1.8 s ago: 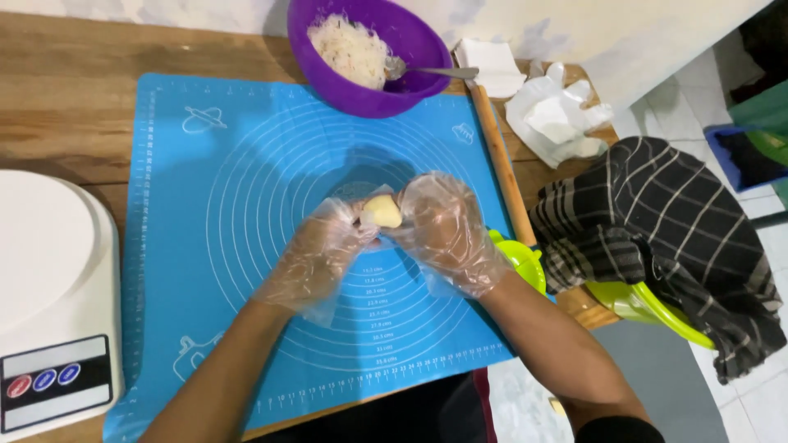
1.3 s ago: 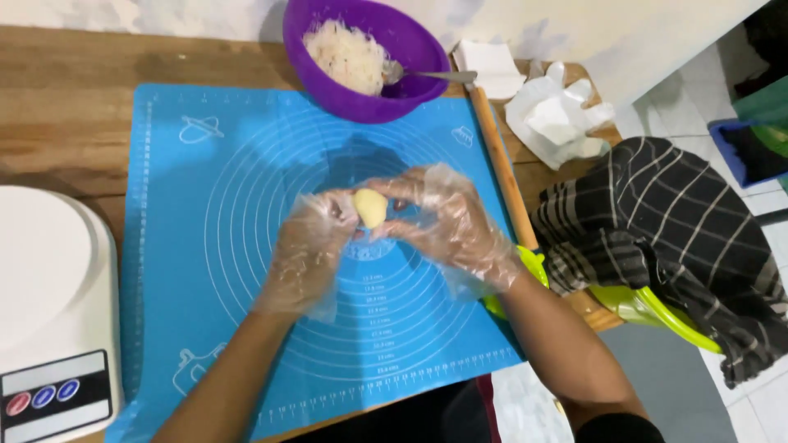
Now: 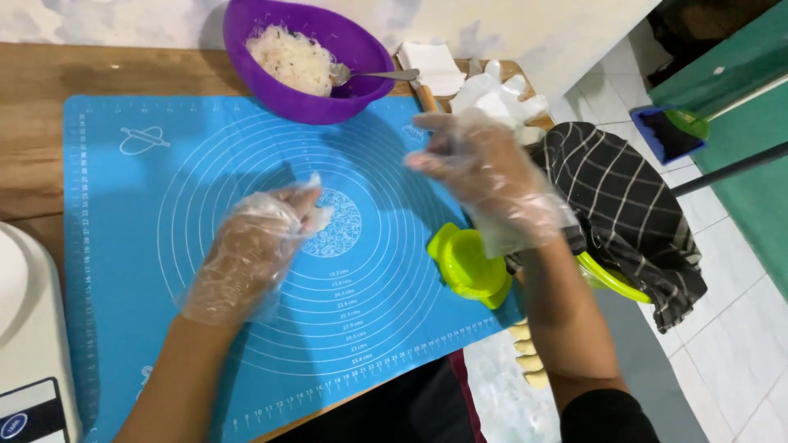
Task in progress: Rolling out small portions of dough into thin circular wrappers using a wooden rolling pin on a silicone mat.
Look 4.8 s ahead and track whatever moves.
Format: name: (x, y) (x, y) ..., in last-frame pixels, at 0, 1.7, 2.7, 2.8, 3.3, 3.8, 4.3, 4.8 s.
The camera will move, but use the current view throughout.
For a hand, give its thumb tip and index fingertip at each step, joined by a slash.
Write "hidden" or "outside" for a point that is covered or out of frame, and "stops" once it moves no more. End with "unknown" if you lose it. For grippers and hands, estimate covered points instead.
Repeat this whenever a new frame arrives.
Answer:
pale dough piece: hidden (325, 239) (329, 237) (329, 235) (323, 227) (319, 214) (315, 207) (319, 221)
wooden rolling pin: (448, 155) (311, 234) (305, 245) (305, 243) (297, 233) (287, 217) (281, 209) (286, 226)
left hand: (319, 233)/(319, 209) (330, 160)/(297, 105) (311, 190)/(271, 148) (311, 185)/(269, 148) (289, 153)/(260, 164) (284, 144)/(251, 142) (281, 136)/(249, 142) (287, 137)/(248, 127)
right hand: (409, 169)/(414, 130) (352, 223)/(362, 226) (362, 204)/(342, 153) (362, 207)/(345, 149) (351, 192)/(345, 132) (341, 163)/(342, 143) (345, 142)/(345, 151) (340, 169)/(341, 128)

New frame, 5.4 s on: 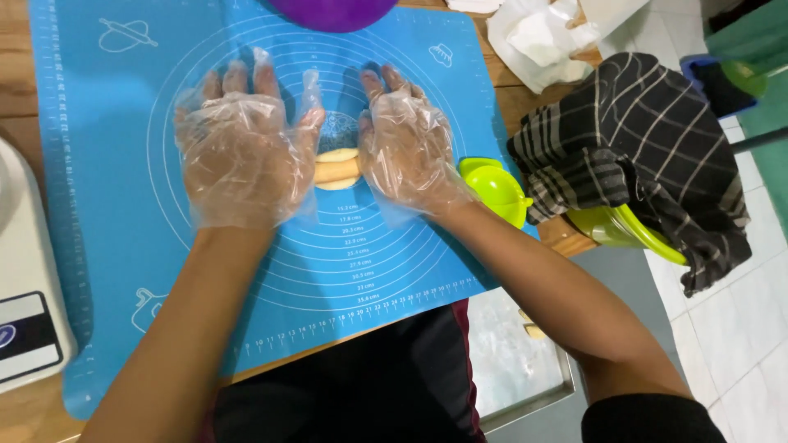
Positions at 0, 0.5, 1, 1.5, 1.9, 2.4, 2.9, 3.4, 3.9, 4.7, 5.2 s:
pale dough piece: (337, 170) (345, 180) (348, 193) (345, 198) (337, 170) (332, 148) (327, 130) (323, 114) (320, 111) (325, 140) (331, 157)
wooden rolling pin: (300, 174) (308, 184) (311, 198) (308, 202) (300, 178) (294, 155) (284, 137) (276, 119) (274, 116) (287, 146) (295, 161)
left hand: (313, 114)/(261, 59) (324, 143)/(272, 91) (328, 157)/(278, 115) (316, 149)/(277, 114) (301, 109)/(263, 68) (295, 71)/(237, 36) (276, 36)/(251, 45) (248, 6)/(239, 29) (233, 2)/(240, 36) (278, 40)/(240, 39) (315, 111)/(323, 97)
right hand: (364, 118)/(368, 69) (370, 132)/(367, 95) (373, 149)/(369, 115) (369, 159)/(372, 158) (356, 126)/(353, 83) (371, 100)/(346, 54) (372, 72)/(352, 50) (372, 63)/(366, 68) (354, 39)/(360, 57) (353, 84)/(347, 53) (365, 124)/(364, 83)

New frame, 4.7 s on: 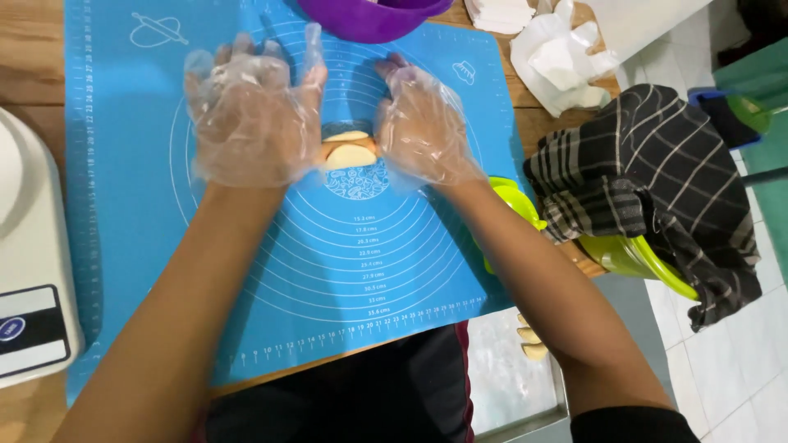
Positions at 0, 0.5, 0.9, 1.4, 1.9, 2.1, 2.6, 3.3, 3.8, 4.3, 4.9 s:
pale dough piece: (350, 151) (355, 167) (368, 169) (364, 164) (357, 163) (356, 159) (372, 182) (357, 201) stops
wooden rolling pin: (311, 154) (319, 170) (324, 172) (325, 177) (326, 193) (329, 196) (440, 295) (369, 204) (363, 196) (359, 185) (362, 206)
left hand: (313, 50)/(278, 47) (349, 125)/(359, 111) (344, 178)/(354, 156) (317, 169)/(321, 148) (330, 153)/(354, 137) (346, 124)/(350, 141) (367, 145)/(369, 151) (307, 128)/(311, 88) (321, 124)/(338, 75) (298, 97)/(322, 46) (323, 107)/(261, 75)
right hand: (382, 98)/(378, 67) (388, 137)/(390, 97) (400, 156)/(404, 160) (390, 161)/(402, 169) (422, 202)/(390, 174) (413, 184)/(404, 181) (512, 248)/(469, 233) (438, 199)/(400, 175) (388, 133)/(391, 107) (387, 108)/(391, 81) (395, 139)/(402, 94)

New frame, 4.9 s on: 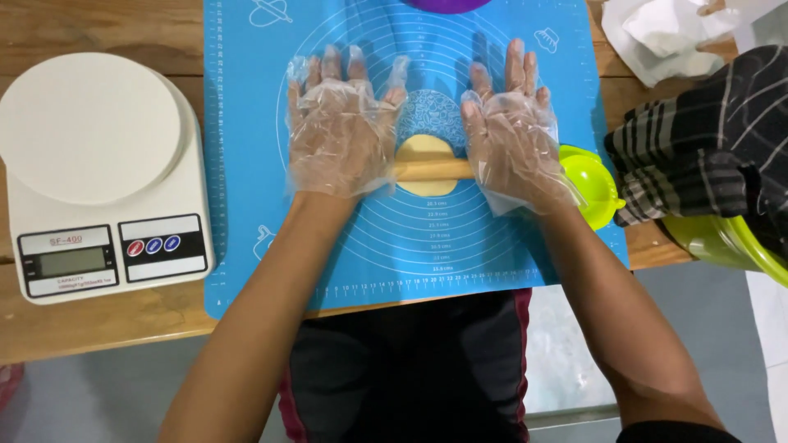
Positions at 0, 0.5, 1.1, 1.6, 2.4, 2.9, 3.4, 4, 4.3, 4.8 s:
wooden rolling pin: (432, 170) (433, 184) (433, 199) (431, 201) (430, 156) (426, 134) (419, 128) (434, 164) (434, 182) (436, 196)
left hand: (402, 75)/(351, 47) (402, 112)/(355, 70) (397, 152)/(358, 101) (401, 145)/(359, 105) (402, 42)/(362, 29) (378, 47)/(369, 42) (366, 39)/(362, 56) (399, 102)/(362, 56) (411, 151)/(368, 107) (407, 181)/(366, 137)
right hand: (468, 105)/(478, 62) (466, 133)/(475, 82) (467, 163)/(464, 115) (462, 170)/(453, 128) (458, 82)/(477, 55) (463, 51)/(477, 75) (463, 51)/(466, 64) (471, 113)/(478, 74) (469, 145)/(467, 112) (475, 162)/(468, 135)

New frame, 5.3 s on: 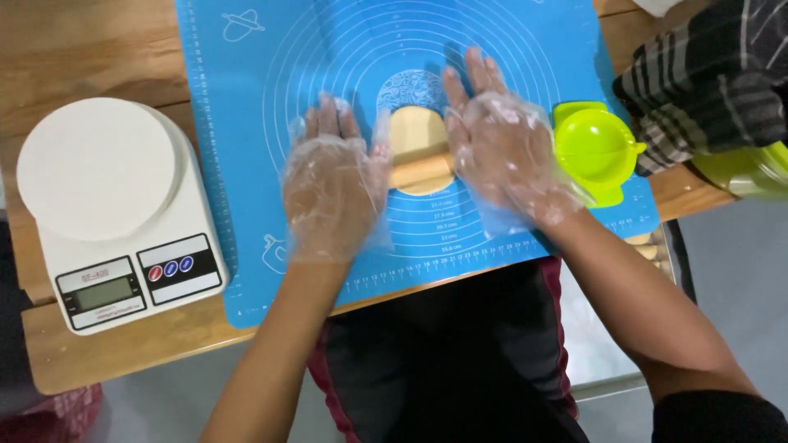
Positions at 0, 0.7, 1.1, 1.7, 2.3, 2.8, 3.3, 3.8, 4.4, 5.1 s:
wooden rolling pin: (419, 170) (407, 130) (403, 122) (405, 126) (400, 112) (402, 123) (396, 114) (413, 151) (435, 177) (538, 159)
left hand: (383, 145)/(341, 98) (364, 71)/(314, 20) (322, 50)/(322, 2) (360, 71)/(359, 16) (332, 16)/outside (363, 65)/(346, 19) (347, 63)/(350, 1) (386, 119)/(334, 75) (392, 186)/(369, 146) (397, 102)/(361, 118)
right hand: (451, 114)/(449, 66) (416, 57)/(425, 24) (423, 38)/(422, 19) (420, 39)/(420, 28) (434, 18)/(437, 42) (425, 41)/(431, 33) (423, 28)/(429, 29) (435, 87)/(438, 31) (464, 181)/(450, 136) (590, 211)/(588, 192)

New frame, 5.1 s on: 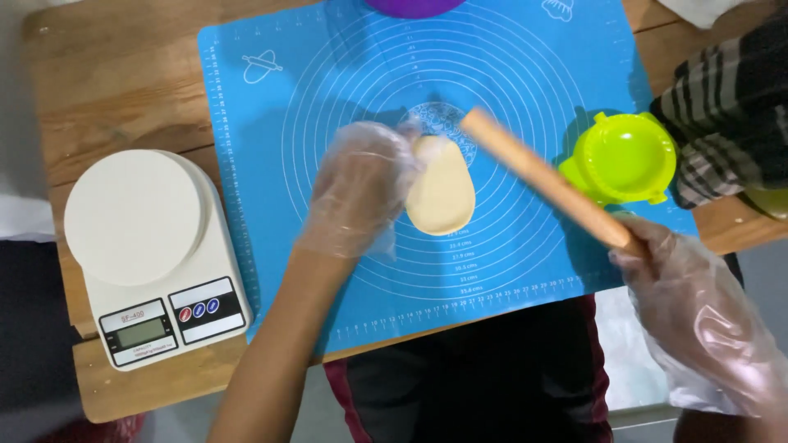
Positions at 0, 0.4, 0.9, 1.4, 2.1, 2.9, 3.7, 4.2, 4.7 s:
pale dough piece: (438, 186) (441, 192) (472, 204) (461, 192) (433, 214) (430, 194) (439, 189) (435, 194) (435, 194)
wooden rolling pin: (560, 191) (561, 176) (533, 169) (560, 180) (560, 180) (560, 180) (556, 179) (485, 213) (499, 184)
left hand: (410, 140)/(374, 156) (403, 169)/(422, 165) (446, 199)/(463, 189) (464, 168)/(460, 182) (420, 190)/(412, 188) (409, 180)/(403, 181) (440, 237)/(428, 171) (397, 173)/(384, 121) (394, 179)/(382, 146)
right hand: (618, 252)/(616, 228) (603, 230)/(616, 196) (575, 229)/(581, 182) (553, 225)/(555, 162) (462, 200)/(455, 171) (456, 196)/(455, 174) (543, 186)/(551, 159) (508, 202)/(486, 184) (485, 202)/(476, 173)

